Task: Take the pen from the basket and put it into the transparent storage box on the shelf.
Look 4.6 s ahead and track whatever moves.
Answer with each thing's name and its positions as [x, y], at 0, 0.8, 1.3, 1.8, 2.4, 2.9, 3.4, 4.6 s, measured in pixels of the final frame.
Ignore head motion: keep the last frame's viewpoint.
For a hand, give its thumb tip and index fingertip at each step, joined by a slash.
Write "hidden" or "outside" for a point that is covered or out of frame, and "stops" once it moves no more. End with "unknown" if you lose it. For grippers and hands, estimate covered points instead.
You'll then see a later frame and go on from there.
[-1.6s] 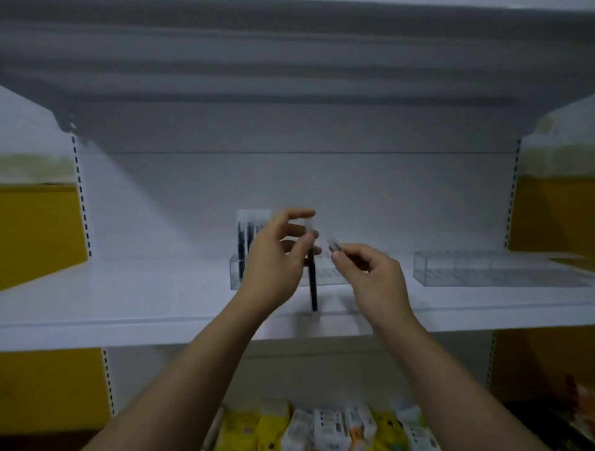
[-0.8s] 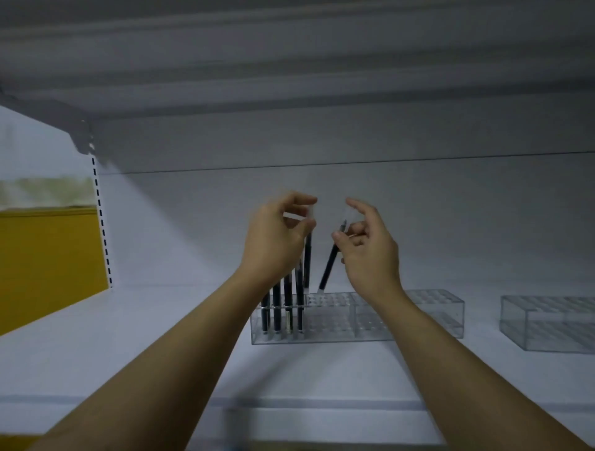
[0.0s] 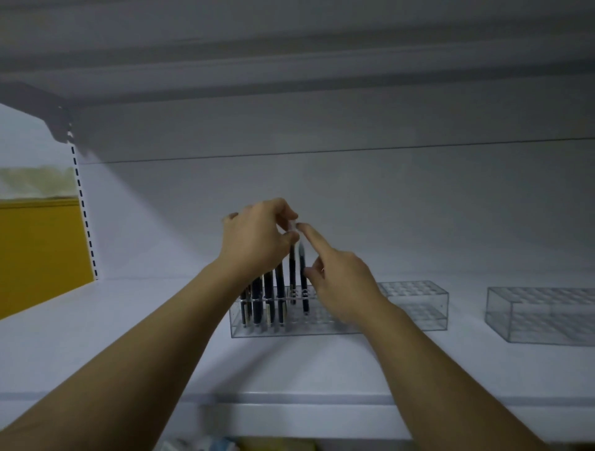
left hand: [298, 227]/[297, 215] [312, 302]/[314, 249] outside outside outside outside outside outside
right hand: [303, 264]/[298, 217] [314, 326]/[332, 263] outside outside outside outside outside outside

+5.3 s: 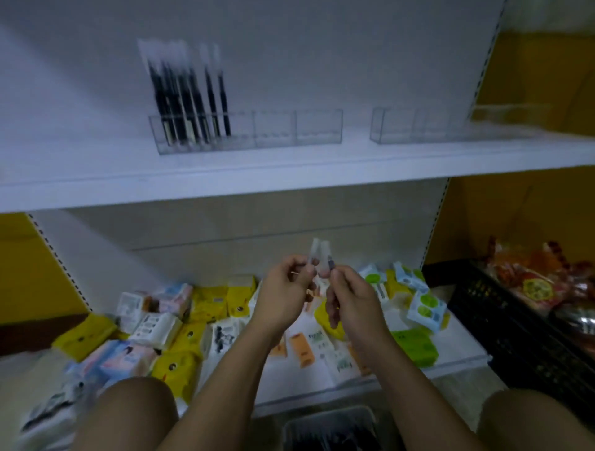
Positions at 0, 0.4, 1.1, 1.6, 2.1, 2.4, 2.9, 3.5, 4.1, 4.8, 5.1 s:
black pen with clear cap: [310, 270] [282, 166] [215, 65] [181, 28] [194, 51] [195, 52] [210, 89] stops
black pen with clear cap and pale end: [333, 276] [328, 191] [275, 76] [234, 41] [229, 61] [219, 88] [222, 92] stops
left hand: [309, 265]/[317, 265] [282, 148]/[298, 154] [212, 27]/[218, 19] outside [194, 12]/outside [193, 6]/outside [214, 42]/[212, 21] [207, 65]/[197, 13] [276, 184]/[271, 158] [326, 389]/[312, 354] [334, 425]/[318, 396]
right hand: [333, 271]/[319, 280] [321, 161]/[303, 158] [272, 33]/[251, 31] outside [224, 21]/outside [206, 68]/[200, 27] [226, 96]/[213, 20] [224, 93]/[226, 17] [284, 181]/[289, 142] [338, 388]/[343, 352] [345, 433]/[348, 414]

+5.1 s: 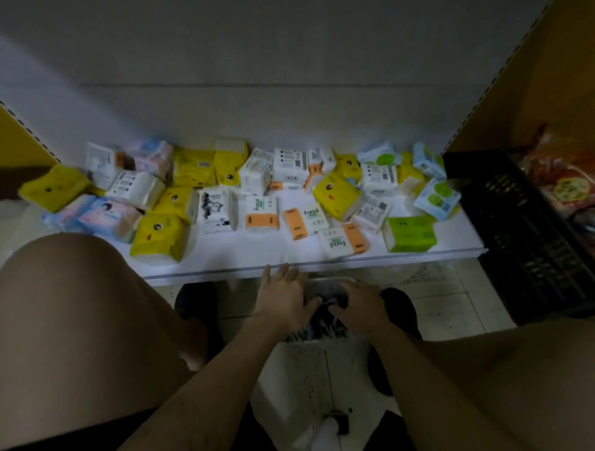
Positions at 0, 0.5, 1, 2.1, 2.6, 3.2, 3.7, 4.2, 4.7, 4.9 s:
black pen with clear cap: hidden hidden hidden hidden [298, 285] [298, 215] outside hidden hidden hidden
black pen with clear cap: hidden hidden hidden hidden hidden [321, 237] outside hidden hidden outside
left hand: [321, 297]/[308, 270] [309, 313]/[303, 304] [314, 321]/[308, 314] [305, 329]/[298, 325] [298, 304]/[300, 287] [287, 230]/[291, 239] outside unknown
right hand: [330, 303]/[335, 287] [330, 322]/[334, 315] [329, 316]/[330, 314] [323, 311]/[323, 311] [327, 291]/[332, 298] [328, 246]/[316, 248] [328, 13]/outside unknown

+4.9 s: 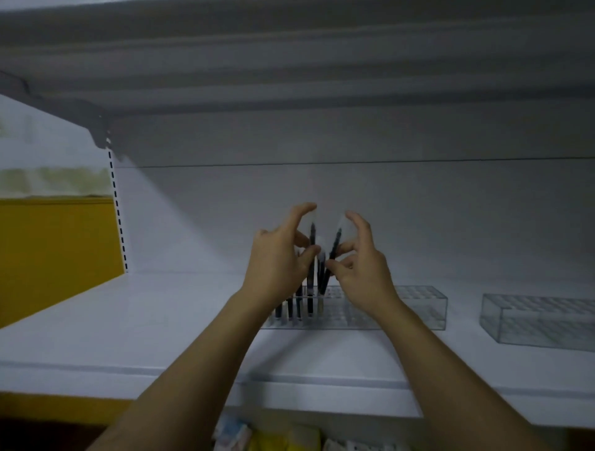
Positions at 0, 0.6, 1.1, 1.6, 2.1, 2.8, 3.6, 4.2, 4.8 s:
black pen with clear cap: [311, 253] [308, 258] [309, 276] [309, 283] [310, 285] [311, 280] stops
black pen with clear cap: [333, 255] [319, 277] stops
left hand: [321, 243]/[314, 201] [313, 223]/[309, 206] [305, 242]/[298, 226] [309, 244]/[304, 232] [318, 255]/[308, 240] [356, 367]/[352, 326] outside outside outside
right hand: [325, 257]/[344, 209] [313, 262]/[313, 238] [331, 287]/[317, 232] [335, 289]/[320, 231] [332, 294]/[321, 231] [365, 367]/[370, 309] outside outside outside

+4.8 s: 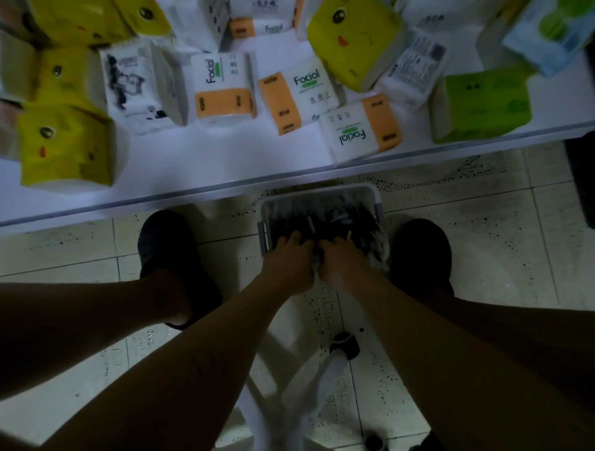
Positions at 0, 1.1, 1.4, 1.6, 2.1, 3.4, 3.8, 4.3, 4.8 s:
black pen with clear cap: hidden hidden [335, 220] [331, 200] hidden hidden hidden hidden hidden
left hand: [306, 267]/[312, 244] [293, 257]/[296, 256] [281, 260]/[292, 268] [275, 227]/[296, 247] unknown
right hand: [322, 262]/[318, 245] [338, 254]/[336, 247] [341, 233]/[333, 234] [330, 225]/[317, 225] unknown

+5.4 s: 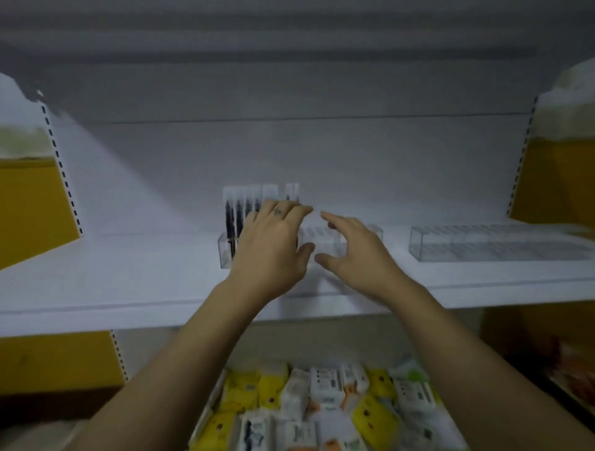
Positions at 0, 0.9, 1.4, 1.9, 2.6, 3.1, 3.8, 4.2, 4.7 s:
black pen with clear cap: hidden hidden hidden hidden hidden hidden outside outside [308, 399]
black pen with clear cap: hidden hidden hidden hidden hidden hidden outside outside [337, 382]
left hand: [313, 239]/[310, 200] outside outside outside outside outside outside outside [306, 365]/[322, 377]
right hand: [313, 251]/[322, 207] outside outside outside outside outside outside outside [345, 390]/[327, 389]

